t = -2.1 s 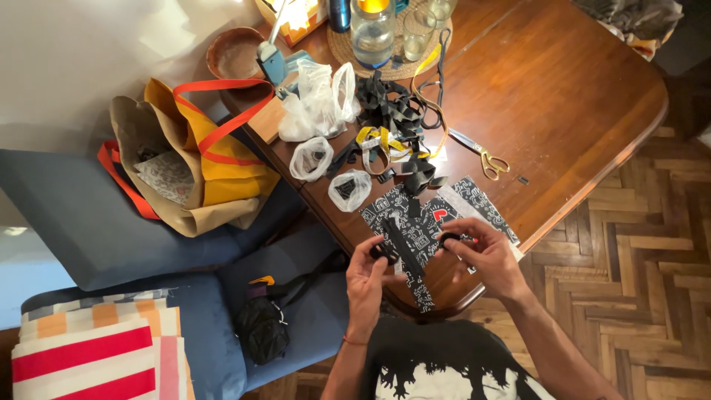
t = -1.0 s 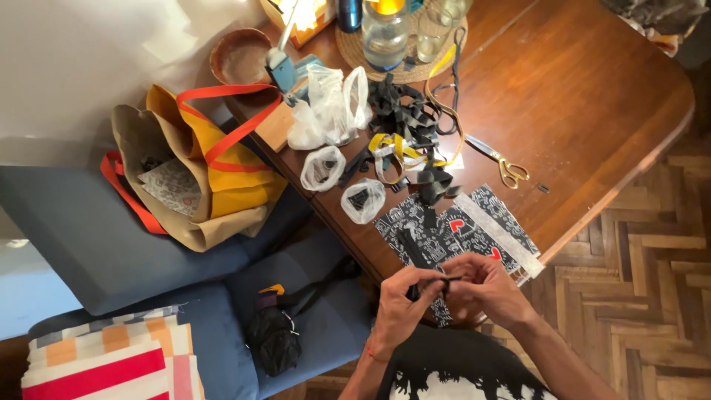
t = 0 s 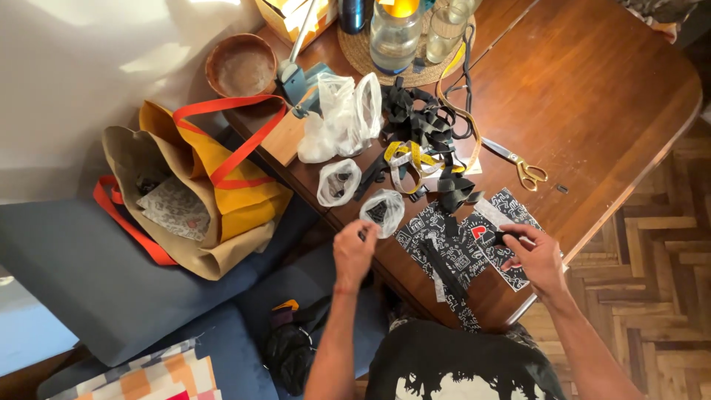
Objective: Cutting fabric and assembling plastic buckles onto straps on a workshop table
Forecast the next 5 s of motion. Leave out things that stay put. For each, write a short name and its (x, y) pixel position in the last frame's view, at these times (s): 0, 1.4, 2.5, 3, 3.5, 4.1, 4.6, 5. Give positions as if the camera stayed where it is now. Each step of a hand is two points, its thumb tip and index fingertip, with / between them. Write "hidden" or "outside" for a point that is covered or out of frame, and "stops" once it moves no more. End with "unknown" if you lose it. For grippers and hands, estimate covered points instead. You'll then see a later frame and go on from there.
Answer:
short black webbing strap: (513, 238) (453, 238) (448, 217) (494, 221) hidden hidden hidden hidden
left hand: (376, 227)/(375, 228) (420, 216)/(411, 201) (432, 208)/(421, 207) (417, 202)/(403, 199) (356, 213)/(357, 200) (348, 204)/(345, 200) (344, 192)/(332, 185) (341, 189)/(345, 186)
right hand: (504, 237)/(501, 224) (449, 241)/(447, 227) (447, 208)/(453, 216) (495, 219)/(499, 226) (404, 221)/(399, 200) (388, 208)/(377, 203) (386, 210)/(379, 203) (381, 209)/(376, 203)

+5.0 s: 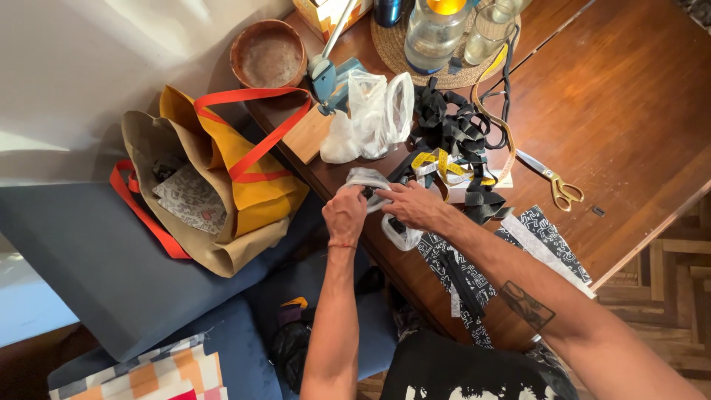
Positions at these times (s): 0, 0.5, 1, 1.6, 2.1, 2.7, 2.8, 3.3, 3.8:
short black webbing strap: hidden hidden hidden hidden (453, 256) (482, 292) (491, 294) (507, 299) (491, 276)
small metal ring: hidden hidden hidden hidden (437, 248) (477, 282) (481, 285) (500, 297) hidden
left hand: (360, 193)/(364, 189) (373, 195)/(368, 189) (375, 194)/(372, 186) (383, 182)/(374, 177) (440, 243)/(433, 241) (471, 275)/(466, 274) (473, 275)/(469, 274) (457, 263)/(455, 260) (420, 267)/(420, 250)
right hand: (398, 215)/(394, 209) (397, 214)/(395, 209) (400, 221)/(392, 209) (395, 213)/(401, 207) (450, 245)/(440, 233) (484, 283)/(484, 278) (489, 282)/(489, 276) (505, 301)/(513, 287) (505, 284)/(506, 274)

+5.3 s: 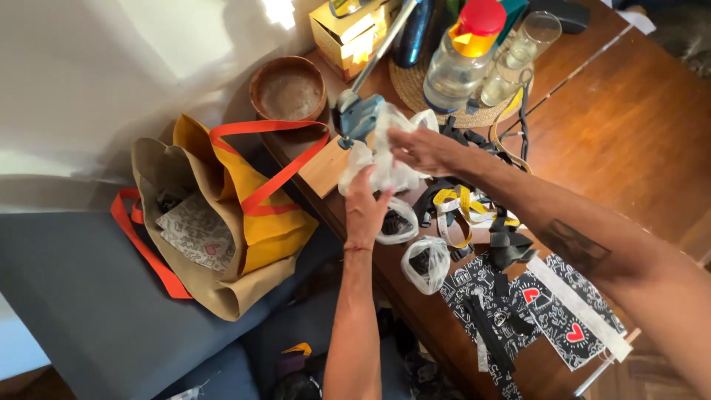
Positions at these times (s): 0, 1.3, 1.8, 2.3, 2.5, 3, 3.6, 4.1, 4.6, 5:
crumpled translucent bag of metal rings: (394, 161) (445, 176) (437, 178) (408, 172) (396, 175) (398, 158) (409, 184) stops
small metal ring: hidden hidden hidden hidden hidden hidden (462, 238) (494, 328) (494, 328) (501, 323)
left hand: (394, 189)/(375, 165) (425, 192)/(425, 173) (418, 195)/(418, 187) (392, 179)/(391, 171) (377, 181)/(370, 164) (398, 188)/(386, 157) (463, 239)/(461, 229) (500, 334)/(492, 326) (494, 330)/(495, 321) (501, 324)/(503, 317)
right hand: (398, 155)/(387, 154) (452, 181)/(447, 181) (447, 192)/(425, 166) (414, 169)/(412, 173) (400, 177)/(405, 176) (388, 171)/(389, 171) (467, 240)/(467, 233) (529, 325)/(530, 321) (522, 330)/(523, 319) (514, 330)/(518, 323)

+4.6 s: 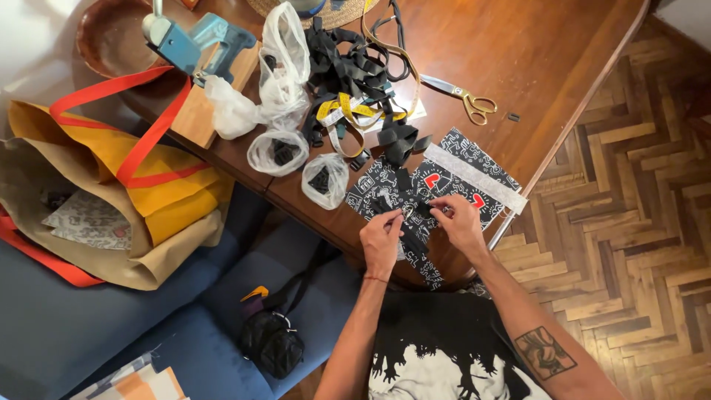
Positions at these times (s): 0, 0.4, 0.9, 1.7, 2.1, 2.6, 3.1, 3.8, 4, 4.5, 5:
short black webbing strap: (423, 210) (419, 213) (424, 216) (418, 216) (421, 216) (421, 216) (421, 216) (421, 216) (421, 216) (419, 218) (407, 222)
small metal ring: (400, 216) (407, 209) (418, 210) (393, 201) (389, 198) (384, 199) (386, 187) hidden hidden hidden hidden
left hand: (400, 217)/(401, 209) (406, 210)/(408, 203) (418, 210)/(420, 203) (392, 200)/(393, 197) (390, 199)/(391, 195) (385, 201)/(387, 198) (385, 182)/(384, 175) (281, 80)/(275, 88) (290, 90)/(283, 94) (403, 211)/(398, 205) (420, 216)/(412, 221)
right hand: (432, 210)/(431, 200) (425, 212)/(427, 205) (424, 223)/(424, 225) (416, 218)/(422, 220) (418, 221)/(429, 223) (420, 198)/(425, 190) (386, 190)/(393, 182) (432, 193)/(433, 187) (429, 208)/(431, 198) (423, 225)/(433, 210) (418, 223)/(421, 218)

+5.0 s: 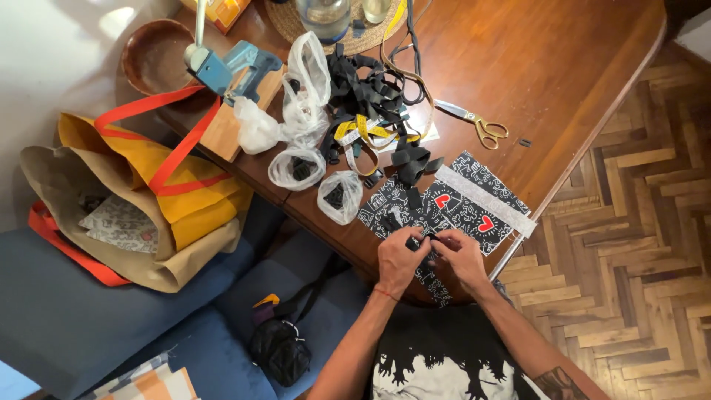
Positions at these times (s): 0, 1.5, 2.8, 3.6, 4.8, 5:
short black webbing strap: (416, 243) (405, 245) (425, 250) (424, 242) (433, 250) (429, 251)
small metal ring: (429, 237) (427, 242) (432, 251) (429, 246) stops
left hand: (429, 237)/(421, 241) (405, 250)/(399, 241) (413, 243)/(418, 241) (427, 252)/(422, 245) (429, 249)/(426, 239) (419, 245)/(420, 240)
right hand: (427, 244)/(430, 239) (431, 244)/(428, 240) (438, 253)/(436, 245) (439, 245)/(431, 243) (435, 241)/(431, 244) (427, 255)/(422, 239)

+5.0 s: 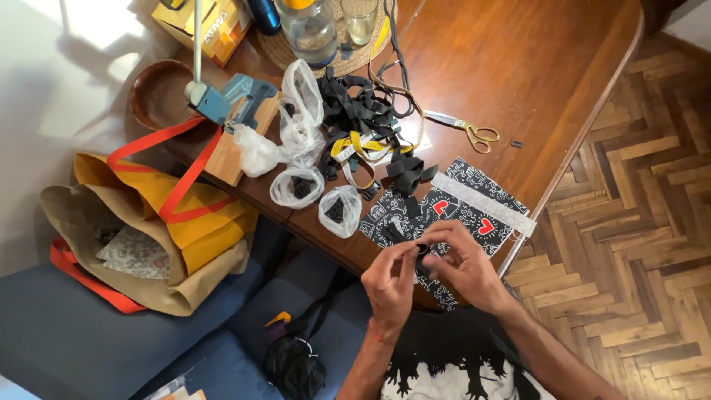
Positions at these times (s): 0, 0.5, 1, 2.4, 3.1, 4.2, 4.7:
short black webbing strap: (423, 254) (423, 258) (433, 254) (434, 245) (432, 234) (423, 209) (429, 229)
left hand: (415, 250)/(416, 245) (416, 249)/(415, 246) (426, 249)/(422, 246) (435, 251)/(432, 231) (438, 239)/(426, 214) (423, 215)/(422, 211) (435, 238)/(429, 229)
right hand: (424, 258)/(419, 243) (427, 259)/(420, 243) (429, 269)/(426, 242) (446, 254)/(439, 239) (456, 206)/(448, 207) (452, 205)/(441, 193) (433, 232)/(435, 230)

